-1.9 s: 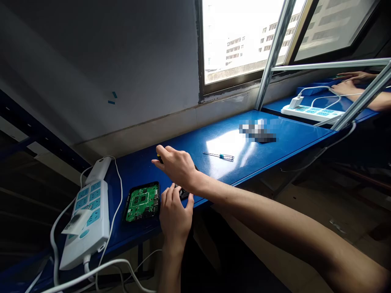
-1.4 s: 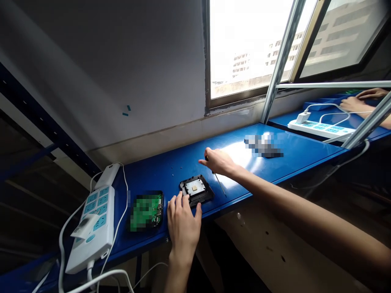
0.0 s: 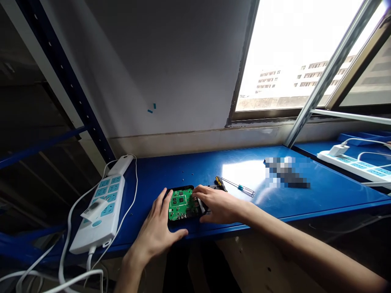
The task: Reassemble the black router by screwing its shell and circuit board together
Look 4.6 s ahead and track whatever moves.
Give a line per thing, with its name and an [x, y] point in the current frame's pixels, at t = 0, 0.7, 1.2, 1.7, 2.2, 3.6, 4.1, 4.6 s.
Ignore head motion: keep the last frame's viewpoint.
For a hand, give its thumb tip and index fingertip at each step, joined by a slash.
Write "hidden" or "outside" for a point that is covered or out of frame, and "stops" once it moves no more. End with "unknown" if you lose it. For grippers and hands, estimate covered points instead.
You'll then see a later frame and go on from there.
green circuit board: [183, 204] [182, 203] [182, 201] [182, 192] [190, 208] outside outside [196, 211]
left hand: [184, 227]/[173, 191] [178, 224]/[174, 185] [178, 224]/[173, 185] [179, 224]/[165, 179] [175, 233]/[169, 181] outside/[178, 258] unknown
right hand: [202, 222]/[192, 199] [202, 220]/[194, 197] [199, 207]/[189, 193] [199, 198]/[192, 179] [215, 216]/[208, 193] outside outside/[209, 268] [223, 243]/[212, 177]

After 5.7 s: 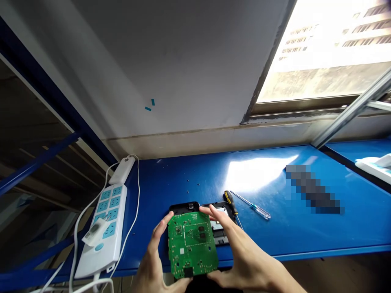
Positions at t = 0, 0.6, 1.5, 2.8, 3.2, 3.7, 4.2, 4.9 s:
green circuit board: [192, 244] [199, 249] [175, 230] [163, 239] [164, 242] [169, 241] [177, 248] [177, 248]
black router shell tray: [185, 218] [185, 218] [185, 218] [185, 218] [181, 227] [182, 228] [183, 229] [183, 232]
black router cover with label and metal plate: [219, 225] [219, 225] [219, 225] [219, 225] [219, 225] [219, 225] [219, 219] [218, 211]
left hand: [183, 262]/[162, 222] [200, 259]/[180, 215] [186, 250]/[158, 204] [177, 252]/[173, 205] [177, 251]/[175, 206] [178, 251]/[178, 211] [178, 250]/[179, 214] [180, 254]/[173, 205]
right hand: [216, 266]/[213, 208] [214, 276]/[211, 214] [207, 239]/[202, 210] [202, 231]/[194, 215] [200, 231]/[191, 213] [200, 234]/[191, 215] [214, 232]/[206, 205] [232, 232]/[220, 191]

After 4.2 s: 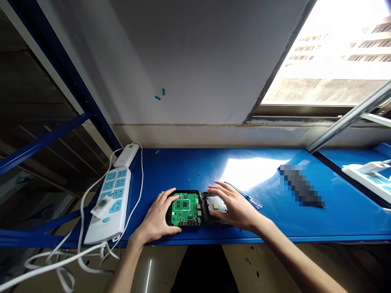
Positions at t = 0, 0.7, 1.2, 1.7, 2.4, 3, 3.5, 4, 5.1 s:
black router shell tray: [185, 209] [186, 210] [191, 217] [191, 217] [191, 217] [191, 217] [191, 217] [183, 216] [187, 210]
black router cover with label and metal plate: [216, 206] [215, 199] [206, 209] [197, 214] [197, 206] [187, 204] [187, 208] stops
left hand: [178, 228]/[180, 198] [179, 231]/[175, 190] [199, 238]/[194, 186] [187, 234]/[186, 191] [203, 229]/[191, 182] [190, 226]/[171, 176] [177, 227]/[177, 185] [177, 228]/[174, 185] [181, 223]/[186, 194]
right hand: [212, 214]/[206, 192] [227, 216]/[220, 180] [221, 230]/[215, 187] [217, 239]/[210, 191] [204, 237]/[214, 180] [200, 234]/[205, 177] [200, 235]/[199, 183] [197, 235]/[194, 186] [197, 230]/[186, 198]

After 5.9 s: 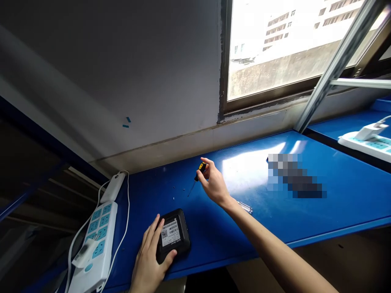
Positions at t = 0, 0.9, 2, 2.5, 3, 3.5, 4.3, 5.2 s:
black and yellow screwdriver: [199, 173] [196, 183] [192, 183] [194, 187] [190, 198] [190, 199] [195, 180] [183, 201]
left hand: [170, 244]/[163, 219] [168, 241]/[164, 221] [168, 241]/[164, 221] [168, 240]/[164, 221] [168, 241]/[163, 222] [168, 240]/[164, 222] [173, 244]/[160, 221] [146, 249]/[152, 247]
right hand: [198, 171]/[200, 160] [196, 179]/[197, 169] [192, 184]/[192, 175] [195, 182]/[195, 173] [190, 190]/[186, 181] [189, 193]/[184, 183] [194, 179]/[196, 176] [177, 204]/[178, 197]

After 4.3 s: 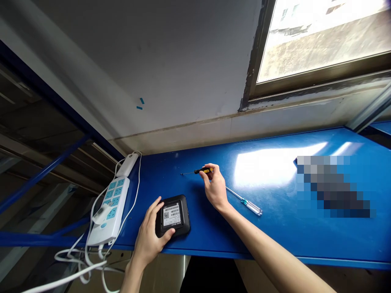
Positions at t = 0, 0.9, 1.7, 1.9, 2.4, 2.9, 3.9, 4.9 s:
black and yellow screwdriver: [202, 171] [187, 189] [183, 193] [185, 192] [190, 185] [198, 184] [204, 175] [203, 181]
left hand: [172, 225]/[164, 202] [148, 224]/[153, 222] [152, 226]/[161, 224] [153, 226]/[162, 226] [150, 225]/[158, 220] [154, 226]/[162, 226] [150, 225]/[160, 224] [175, 231]/[158, 200]
right hand: [201, 170]/[205, 167] [180, 191]/[183, 184] [176, 197]/[179, 188] [178, 193]/[181, 185] [191, 180]/[194, 175] [200, 175]/[203, 165] [205, 169]/[211, 161] [206, 179]/[209, 167]

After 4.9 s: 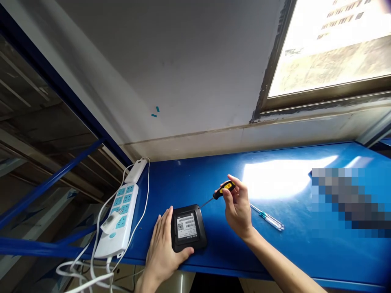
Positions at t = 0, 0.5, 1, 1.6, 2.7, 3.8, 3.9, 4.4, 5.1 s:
black and yellow screwdriver: [221, 191] [214, 193] [207, 195] [207, 190] [204, 190] [210, 189] [208, 192] [205, 196] [202, 198]
left hand: [190, 246]/[171, 210] [190, 244]/[171, 209] [190, 243]/[172, 210] [190, 242]/[173, 209] [189, 243]/[176, 210] [184, 230]/[171, 208] [182, 227]/[170, 206] stops
right hand: [225, 190]/[227, 177] [215, 192]/[218, 179] [211, 193]/[210, 181] [217, 182]/[212, 176] [208, 184]/[211, 173] [214, 181]/[215, 172] [212, 182]/[213, 173] [206, 186]/[207, 177] [201, 193]/[201, 183]

